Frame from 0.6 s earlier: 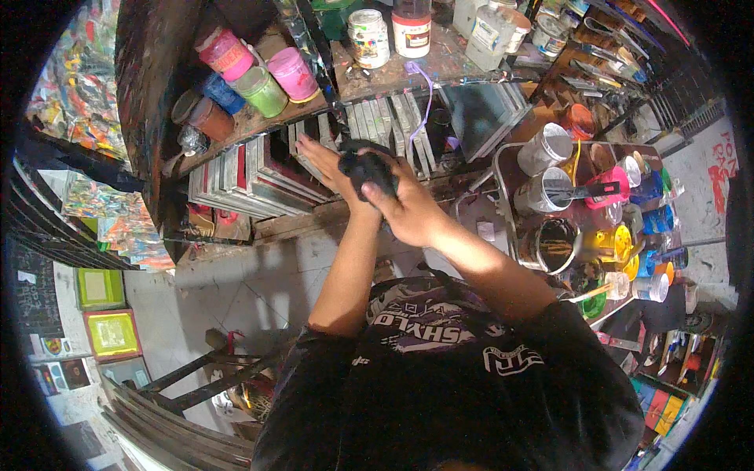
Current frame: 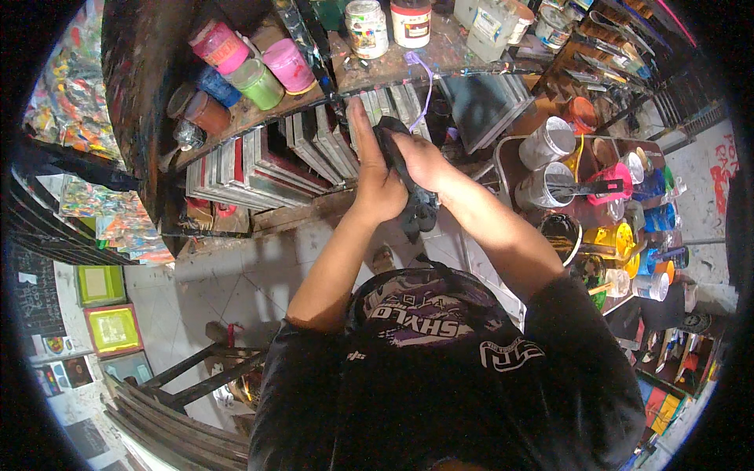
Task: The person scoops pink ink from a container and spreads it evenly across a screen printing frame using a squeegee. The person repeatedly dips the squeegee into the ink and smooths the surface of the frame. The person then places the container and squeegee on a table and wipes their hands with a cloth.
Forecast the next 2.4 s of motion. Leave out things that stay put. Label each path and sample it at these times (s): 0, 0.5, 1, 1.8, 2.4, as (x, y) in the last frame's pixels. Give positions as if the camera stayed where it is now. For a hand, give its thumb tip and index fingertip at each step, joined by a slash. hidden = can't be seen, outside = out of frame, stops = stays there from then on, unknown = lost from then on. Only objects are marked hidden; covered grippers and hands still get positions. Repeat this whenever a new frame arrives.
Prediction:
black cloth rag: (404, 177) (377, 178) (390, 147) (371, 156) (368, 157)
left hand: (404, 154)/(352, 102) (329, 149)/(386, 131) (388, 156)/(381, 145) (322, 142)/(378, 121) (348, 136)/(350, 150)
right hand: (386, 132)/(374, 135) (371, 184)/(365, 139) (373, 131)/(372, 127) (382, 161)/(374, 142) (375, 165)/(381, 167)

